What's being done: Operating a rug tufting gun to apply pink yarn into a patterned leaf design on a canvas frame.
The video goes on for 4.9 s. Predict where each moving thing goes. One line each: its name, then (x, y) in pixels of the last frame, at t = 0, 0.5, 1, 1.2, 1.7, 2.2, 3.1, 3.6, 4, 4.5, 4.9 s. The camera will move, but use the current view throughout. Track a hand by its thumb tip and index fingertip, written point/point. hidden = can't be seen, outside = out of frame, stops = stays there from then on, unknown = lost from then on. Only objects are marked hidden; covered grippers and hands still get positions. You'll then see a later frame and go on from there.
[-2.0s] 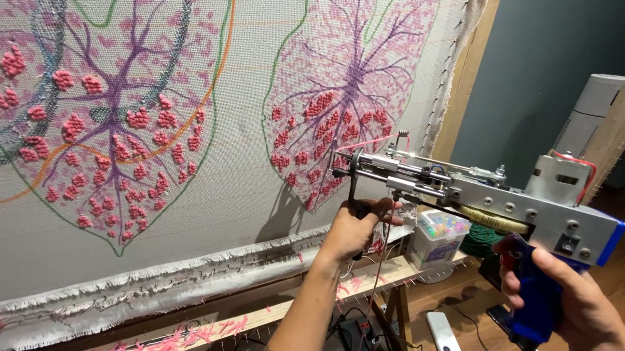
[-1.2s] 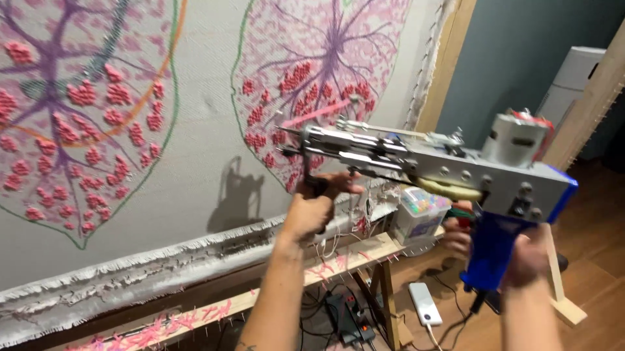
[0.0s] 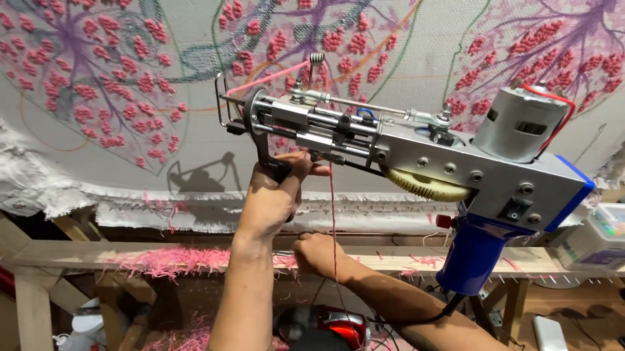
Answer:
silver and blue tufting gun: (430, 164) (411, 161) (478, 162) (515, 172) (540, 239) (468, 247) (486, 246) (496, 240) stops
small metal scissors: (284, 257) (300, 251) (476, 246) (577, 101) outside (562, 70) (537, 73) (534, 75) (551, 74) (550, 73) (555, 72)
left hand: (307, 162)/(312, 161) (299, 161)/(310, 168) (358, 153)/(370, 162) (390, 151)/(401, 155) (432, 145)/(433, 136) (410, 123)/(427, 107) (413, 124)/(437, 108) (427, 133)/(444, 104) (421, 132)/(443, 104) (419, 122)/(441, 105) (423, 128)/(441, 104)
right hand: (301, 260)/(300, 256) (316, 262)/(325, 258) (474, 229)/(467, 226) (583, 162)/(578, 123) (589, 58)/(575, 48) (501, 67)/(505, 55) (494, 65)/(497, 54) (492, 67)/(497, 54) (499, 68)/(502, 55) stops

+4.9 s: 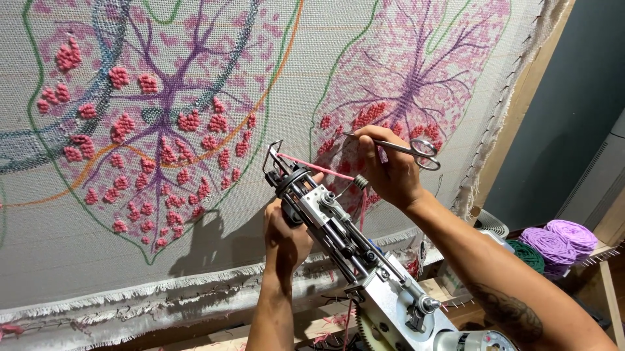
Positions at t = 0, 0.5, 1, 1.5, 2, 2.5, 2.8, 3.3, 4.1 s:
small metal scissors: (399, 147) (397, 149) (399, 149) (392, 146) (393, 146) (390, 147) (401, 147) (398, 148) (466, 139)
right hand: (362, 139)/(360, 131) (359, 141)/(358, 131) (362, 141)/(361, 131) (354, 141)/(354, 131) (356, 140)/(356, 130) (357, 139)/(357, 130) (364, 139)/(363, 130) (363, 139)/(362, 129) (421, 142)/(410, 143)

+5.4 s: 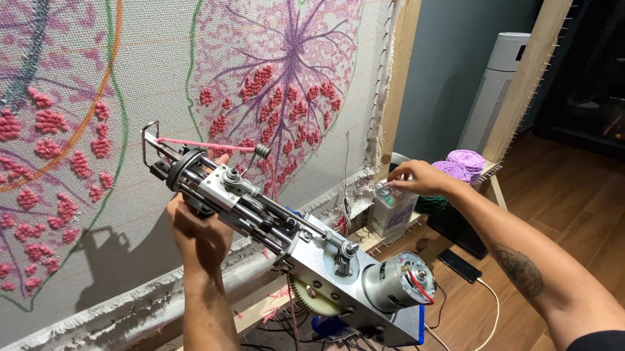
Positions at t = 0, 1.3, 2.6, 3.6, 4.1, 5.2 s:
silver and blue tufting gun: (322, 265) (374, 176) (420, 152) (429, 155) (434, 164) (431, 161)
left hand: (230, 184)/(225, 167) (246, 178)/(239, 163) (335, 189)/(335, 177) (335, 202)/(347, 197) (349, 186)/(361, 181) (340, 199)/(358, 191)
right hand: (391, 187)/(389, 183) (396, 231)/(373, 225) (448, 191)/(431, 192) (454, 193)/(439, 191) (468, 209)/(442, 198) (464, 212)/(439, 205)

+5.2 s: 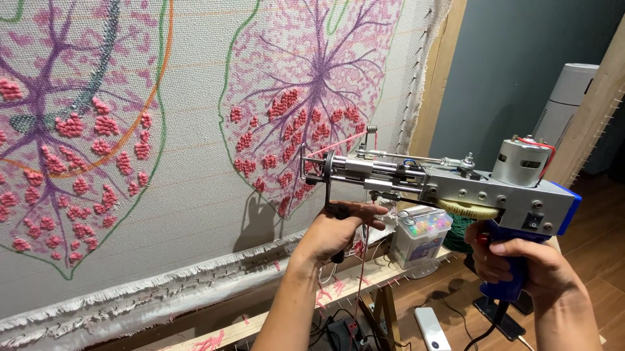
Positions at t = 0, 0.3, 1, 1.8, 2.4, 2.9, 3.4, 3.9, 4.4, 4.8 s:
silver and blue tufting gun: (466, 189) (468, 189) (470, 192) (468, 190) (467, 188) (481, 183) (512, 179) (531, 181) (541, 157) (528, 157)
left hand: (366, 216)/(385, 211) (367, 219)/(384, 217) (379, 208)/(390, 208) (377, 206)/(388, 207) (363, 222)/(380, 218) (384, 214)/(381, 201) (382, 209)/(382, 191) (412, 209)/(415, 201) (428, 178)/(434, 176) (422, 177)/(429, 175)
right hand: (500, 247)/(473, 236) (504, 248)/(472, 235) (505, 250)/(480, 241) (502, 246)/(481, 244) (502, 243)/(473, 230) (524, 248)/(501, 238) (589, 264)/(544, 232) (575, 253)/(577, 262) (578, 232)/(580, 235) (561, 229)/(561, 229)

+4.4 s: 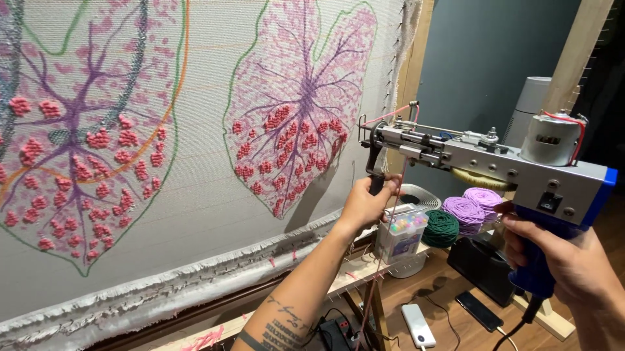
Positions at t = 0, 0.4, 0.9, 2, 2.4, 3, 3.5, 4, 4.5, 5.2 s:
silver and blue tufting gun: (480, 162) (472, 162) (459, 159) (432, 143) (477, 146) (508, 155) (489, 155) (468, 153) (428, 143) (436, 136)
left hand: (394, 183)/(400, 180) (390, 182)/(396, 180) (382, 178)/(388, 176) (372, 159)/(378, 154) (396, 173)/(404, 172) (414, 181)/(418, 178) (407, 179)/(408, 180) (398, 184)/(399, 185) (384, 167)/(384, 168) (385, 160)/(388, 158)
right hand: (509, 221)/(513, 224) (498, 220)/(500, 220) (482, 213)/(485, 214) (447, 197)/(445, 191) (506, 207)/(509, 215) (545, 223)/(524, 223) (522, 224)/(532, 237) (502, 216)/(512, 229) (453, 204)/(446, 194) (459, 199)/(453, 188)

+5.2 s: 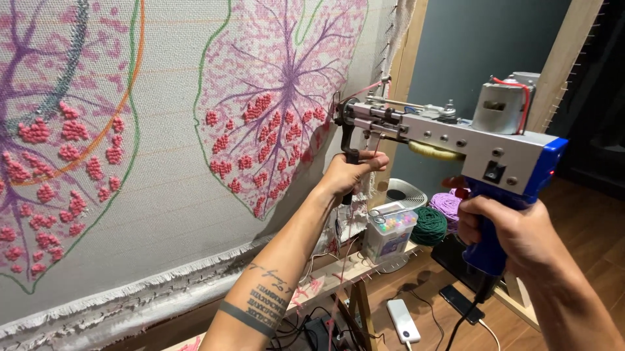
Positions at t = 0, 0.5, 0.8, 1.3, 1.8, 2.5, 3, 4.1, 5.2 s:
silver and blue tufting gun: (436, 136) (513, 149) (519, 149) (501, 150) (478, 154) (429, 138) (430, 134) (495, 154) (507, 153)
left hand: (380, 160)/(383, 157) (411, 170)/(418, 174) (416, 162)/(421, 172) (405, 163)/(412, 174) (398, 178)/(396, 186) (382, 162)/(378, 168) (381, 154)/(381, 159) (411, 172)/(409, 169) (325, 105)/(321, 104)
right hand: (464, 205)/(456, 193) (550, 227)/(537, 228) (558, 229)/(533, 227) (540, 225)/(524, 230) (517, 226)/(521, 234) (460, 206)/(448, 195) (457, 198)/(450, 188) (519, 223)/(514, 239) (525, 221)/(495, 207)

